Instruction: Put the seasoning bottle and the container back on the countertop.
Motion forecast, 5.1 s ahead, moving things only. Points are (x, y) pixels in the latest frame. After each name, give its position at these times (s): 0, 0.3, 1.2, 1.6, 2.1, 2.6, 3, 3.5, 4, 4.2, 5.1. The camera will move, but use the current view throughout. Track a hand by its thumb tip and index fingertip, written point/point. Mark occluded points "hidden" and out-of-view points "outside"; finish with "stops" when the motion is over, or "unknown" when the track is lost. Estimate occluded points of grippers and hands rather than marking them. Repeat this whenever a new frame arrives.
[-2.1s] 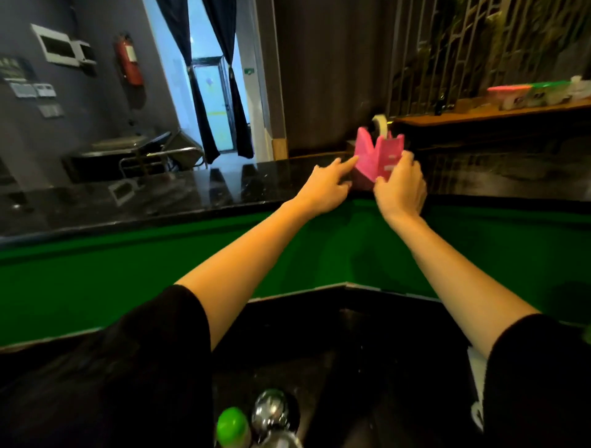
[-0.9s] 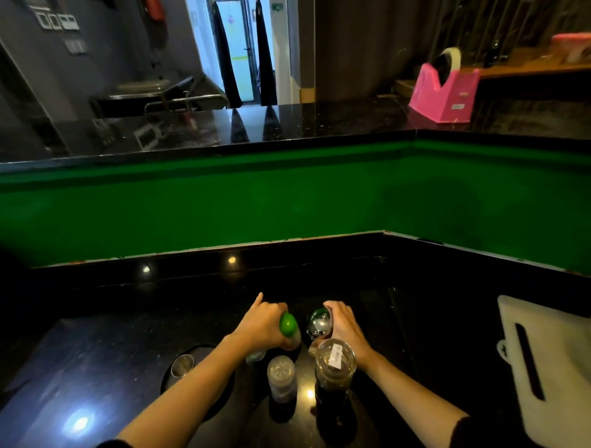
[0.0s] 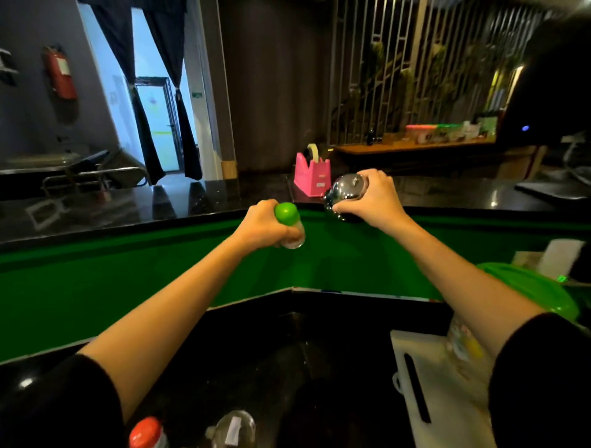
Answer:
green-lidded shaker: (289, 224) (299, 194) (229, 174) (36, 205) outside outside stops
shiny round metal pot: (345, 194) (356, 177) (342, 181) hidden hidden hidden hidden (347, 181) stops
red-lidded shaker: (148, 434) (148, 434) (148, 434) (148, 434) (148, 434) (148, 434) (148, 434) (148, 434) (148, 434) (148, 438) outside
left hand: (299, 234)/(287, 221) (311, 200)/(298, 187) (241, 179)/(224, 171) (36, 213)/(11, 203) outside outside outside outside/(40, 423) outside/(117, 414) outside/(140, 416) outside
right hand: (333, 208)/(356, 182) (342, 182)/(370, 164) (350, 150)/(360, 137) (88, 200)/(106, 196) outside outside outside (114, 426)/(137, 379) outside/(174, 423) outside/(184, 432) outside

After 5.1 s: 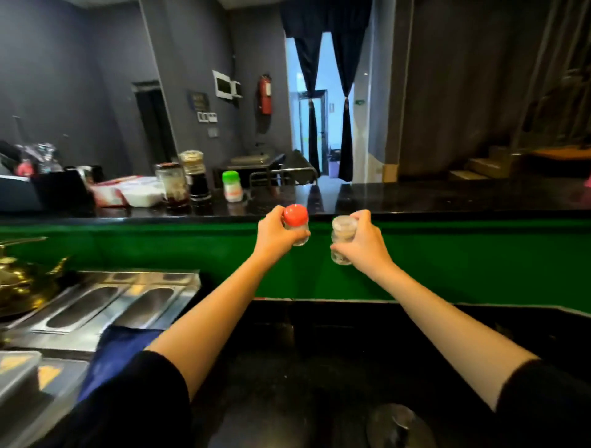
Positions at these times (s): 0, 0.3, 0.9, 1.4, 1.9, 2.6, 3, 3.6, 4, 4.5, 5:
red-lidded shaker: (296, 224) (230, 185) (233, 186) (228, 190) stops
clear ribbed shaker: (344, 238) (271, 190) (257, 184) stops
glass cruet of dark sauce: outside outside outside outside outside (580, 445) (478, 329) (227, 194) (199, 181) stops
left hand: (308, 235)/(293, 224) (238, 190)/(224, 185) (240, 192)/(225, 190) (301, 215)/(294, 203) outside/(501, 400) outside/(504, 447) (415, 338)/(405, 312) (205, 226)/(192, 204) (196, 219)/(191, 221) (193, 219)/(192, 220) (270, 256)/(273, 240)
right hand: (331, 248)/(349, 225) (258, 194)/(279, 181) (248, 194)/(266, 180) (323, 220)/(323, 208) (589, 430)/(585, 376) outside/(577, 441) (459, 357)/(471, 323) (208, 210)/(229, 190) (183, 194)/(205, 181) (186, 198)/(203, 192) (297, 234)/(293, 234)

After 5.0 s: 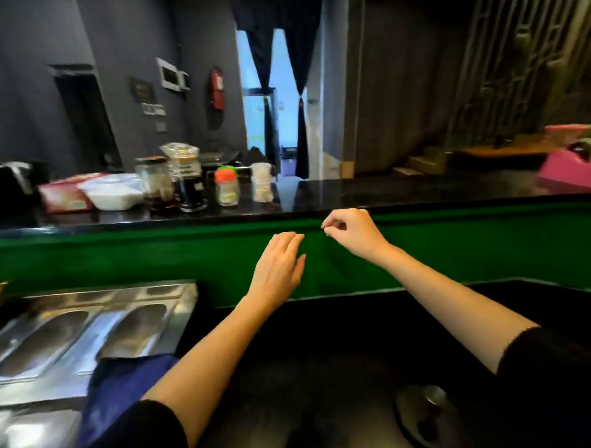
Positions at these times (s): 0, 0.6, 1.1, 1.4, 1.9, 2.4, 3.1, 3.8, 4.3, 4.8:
steel jigger: (432, 405) (432, 405) (410, 336) (376, 215) (337, 168) (321, 177) stops
small round black tray: (430, 421) (441, 428) (423, 374) (385, 261) (341, 189) (322, 196) stops
red cardboard box: (65, 195) (65, 195) (65, 195) (65, 195) (65, 195) (65, 195) (65, 195) (80, 179) (38, 191) (28, 187)
white lidded plastic tub: (114, 192) (114, 192) (114, 192) (114, 192) (114, 192) (114, 192) (114, 192) (107, 182) (66, 188) (41, 188)
left hand: (303, 256)/(300, 239) (457, 433)/(425, 384) (430, 350)/(418, 343) (393, 225)/(379, 221) (349, 171)/(339, 170) (329, 182)/(320, 180) (209, 189)/(211, 177) (86, 200)/(77, 173) (35, 201)/(21, 182) (27, 199)/(19, 181)
right hand: (327, 231)/(323, 231) outside/(463, 428) (472, 392)/(471, 394) (439, 277)/(438, 273) (362, 197)/(360, 194) (340, 195)/(336, 193) (274, 180)/(270, 181) (101, 204)/(101, 177) (91, 199)/(72, 186) (78, 196)/(51, 178)

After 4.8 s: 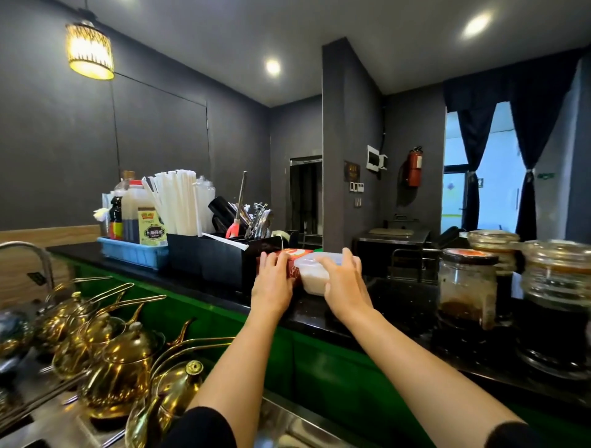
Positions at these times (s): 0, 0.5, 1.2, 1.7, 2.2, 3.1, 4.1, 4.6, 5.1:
glass cruet of dark sauce: (555, 308) (555, 308) (555, 308) (496, 293) (394, 266) (371, 260) (386, 237) stops
glass cruet of dark sauce: (495, 270) (495, 270) (495, 270) (495, 270) (495, 270) (495, 270) (495, 270) (468, 275) (371, 269)
red cardboard box: (292, 261) (274, 264) (286, 269) stops
white lidded plastic tub: (319, 272) (325, 272) (384, 273) stops
glass jar with black and orange lid: (466, 294) (466, 294) (467, 286) (411, 283) (347, 280) (346, 280) (339, 278) (329, 277) (320, 275)
left hand: (289, 275)/(287, 253) (288, 274)/(298, 244) (506, 326)/(455, 297) (441, 315)/(399, 298) (370, 307)/(337, 289) (368, 307)/(339, 289) (359, 308)/(328, 292) (349, 302)/(317, 290) (341, 300)/(306, 286)
right hand: (340, 283)/(318, 257) (337, 280)/(325, 254) (548, 332)/outside (474, 321)/(512, 298) (377, 289)/(407, 266) (356, 282)/(380, 260) (477, 293)/(525, 259) (453, 295)/(491, 279) (351, 291)/(383, 272)

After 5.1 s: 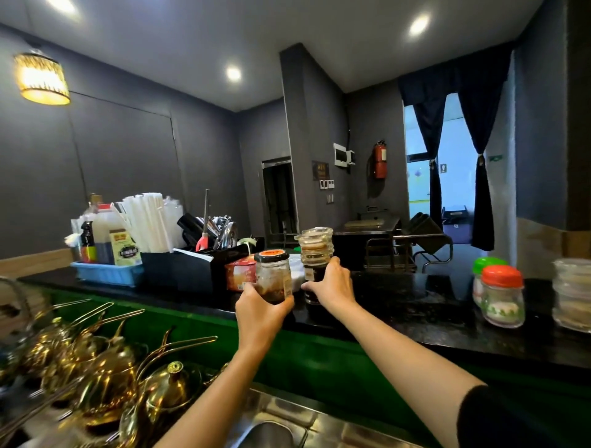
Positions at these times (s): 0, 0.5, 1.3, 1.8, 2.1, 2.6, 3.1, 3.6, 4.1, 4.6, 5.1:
green-lidded shaker: (486, 276) (486, 276) (486, 276) (486, 276) (486, 276) (486, 276) (486, 276) (486, 276) (497, 279) (463, 278) (440, 282)
red-lidded shaker: (502, 296) (502, 296) (502, 296) (502, 296) (502, 296) (502, 296) (502, 296) (502, 296) (467, 288) (376, 284) (387, 287)
glass jar with black and orange lid: (272, 276) (267, 278) (353, 266) (350, 264) stops
left hand: (291, 294)/(263, 286) (286, 297)/(258, 286) (373, 284)/(343, 280) (359, 283)/(331, 274) (318, 281)/(296, 273) (321, 280)/(304, 275) (322, 280)/(304, 268) (507, 309)/(471, 289) (488, 305)/(463, 295) (395, 295)/(371, 287) (403, 297)/(382, 288)
right hand: (302, 286)/(328, 267) (297, 286)/(325, 265) (373, 300)/(382, 293) (355, 280)/(368, 269) (333, 283)/(360, 266) (328, 276)/(354, 264) (343, 290)/(357, 272) (549, 301)/(535, 294) (503, 302)/(514, 278) (452, 291)/(475, 279) (422, 294)/(449, 281)

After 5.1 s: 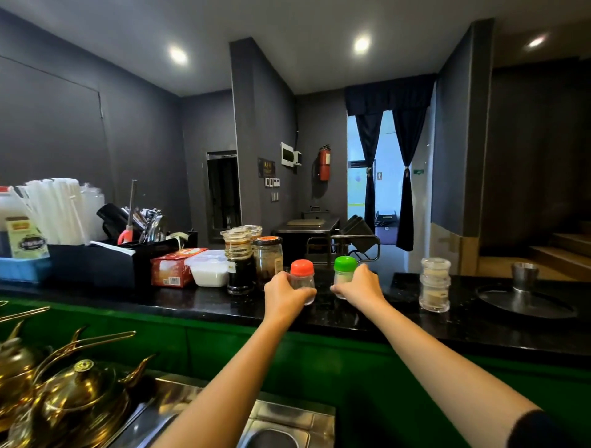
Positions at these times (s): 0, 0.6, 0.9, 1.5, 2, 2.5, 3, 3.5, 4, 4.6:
red-lidded shaker: (302, 280) (280, 279) (260, 279) (261, 282) (286, 282) (313, 274) stops
clear ribbed shaker: (435, 285) (433, 281) (347, 274) (292, 270) (292, 263) stops
left hand: (314, 288)/(298, 281) (292, 288)/(277, 283) (273, 288)/(257, 283) (271, 291)/(258, 285) (295, 294)/(283, 286) (326, 283)/(303, 274) (326, 282)/(292, 271) (320, 280)/(308, 282) (321, 277)/(312, 282) (401, 278)/(399, 275)
right hand: (330, 286)/(354, 274) (418, 289)/(445, 283) (330, 285)/(348, 273) (279, 279)/(297, 268) (333, 256)/(333, 249) (333, 281)/(350, 270) (322, 286)/(346, 265) (325, 283)/(350, 271) (330, 281)/(346, 276) (461, 287)/(451, 284)

